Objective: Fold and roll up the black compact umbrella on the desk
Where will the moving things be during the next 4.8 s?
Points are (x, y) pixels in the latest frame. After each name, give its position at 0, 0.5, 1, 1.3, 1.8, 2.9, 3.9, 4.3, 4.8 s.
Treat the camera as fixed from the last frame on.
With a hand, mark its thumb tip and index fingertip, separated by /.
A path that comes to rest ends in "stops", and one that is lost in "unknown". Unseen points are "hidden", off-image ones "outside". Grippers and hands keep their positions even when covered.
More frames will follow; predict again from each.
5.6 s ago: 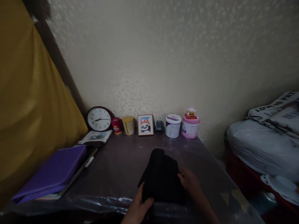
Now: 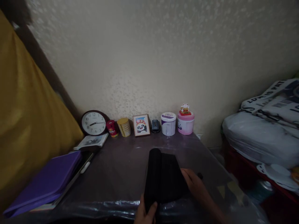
left hand: (156, 198)/(149, 191) (158, 197)/(151, 190) (158, 202)/(154, 190) (156, 207)/(155, 197) (153, 172)/(160, 171) (154, 195)/(150, 178) (154, 201)/(146, 185) (155, 202)/(147, 185) (155, 204)/(146, 187)
right hand: (183, 171)/(179, 173) (176, 181)/(177, 184) (148, 179)/(145, 179) (145, 186)/(143, 187) (143, 195)/(139, 187) (171, 177)/(168, 170) (172, 181)/(177, 171) (156, 182)/(156, 168) (151, 185)/(146, 179)

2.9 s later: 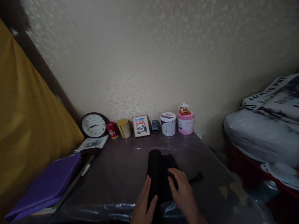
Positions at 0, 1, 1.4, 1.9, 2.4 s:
left hand: (154, 197)/(150, 179) (154, 203)/(146, 186) (156, 205)/(147, 186) (156, 207)/(146, 189) (159, 209)/(143, 183)
right hand: (171, 178)/(168, 171) (173, 183)/(178, 172) (156, 183)/(156, 169) (151, 187)/(146, 181) (151, 192)/(145, 195)

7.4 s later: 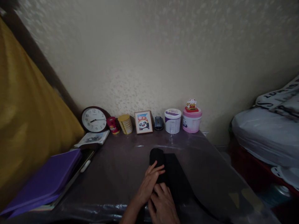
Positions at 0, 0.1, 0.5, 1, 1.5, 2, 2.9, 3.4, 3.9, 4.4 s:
left hand: (158, 174)/(166, 172) (158, 169)/(165, 167) (151, 161)/(152, 154) (155, 200)/(154, 183) (158, 206)/(149, 187) (159, 206)/(149, 186) (160, 210)/(151, 190) (159, 214)/(152, 188) (161, 217)/(143, 192) (162, 213)/(150, 187)
right hand: (151, 200)/(146, 196) (151, 198)/(148, 201) (151, 198)/(149, 201) (162, 193)/(154, 191) (185, 180)/(184, 170) (175, 187)/(179, 175) (156, 191)/(151, 184) (155, 195)/(150, 190) (154, 195)/(149, 194) (158, 196)/(151, 199)

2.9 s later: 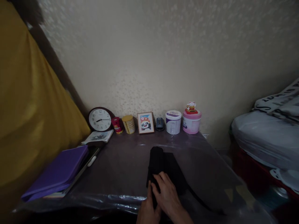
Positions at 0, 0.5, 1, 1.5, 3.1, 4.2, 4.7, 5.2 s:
black compact umbrella: (162, 170) (163, 171) (162, 172) (161, 172) (159, 173) (157, 174) (160, 172) (160, 171)
left hand: (159, 201)/(151, 184) (158, 204)/(152, 182) (160, 206)/(144, 185) (161, 203)/(150, 180) (157, 193)/(147, 183) (155, 196)/(147, 183) (156, 198)/(147, 185) (154, 200)/(146, 187)
right hand: (156, 183)/(152, 177) (155, 186)/(151, 183) (154, 187)/(149, 186) (157, 186)/(151, 188) (166, 146)/(163, 145) (172, 174)/(171, 166) (151, 175)/(150, 164) (147, 176)/(145, 168)

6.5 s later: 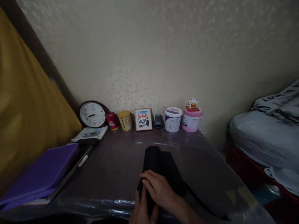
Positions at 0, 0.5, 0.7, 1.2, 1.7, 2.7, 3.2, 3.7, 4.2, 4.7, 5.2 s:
black compact umbrella: (158, 172) (155, 177) (155, 175) (156, 176) (156, 176) (155, 175) (155, 174) (157, 171) (157, 172) (154, 173) (154, 176)
right hand: (146, 178)/(140, 177) (148, 161)/(143, 161) (148, 151)/(144, 152) (175, 155)/(172, 155) (172, 167)/(169, 164) (167, 172)/(165, 167) (152, 170)/(149, 165) (143, 181)/(140, 176) (147, 182)/(142, 174) (153, 180)/(145, 174) (154, 148)/(150, 146)

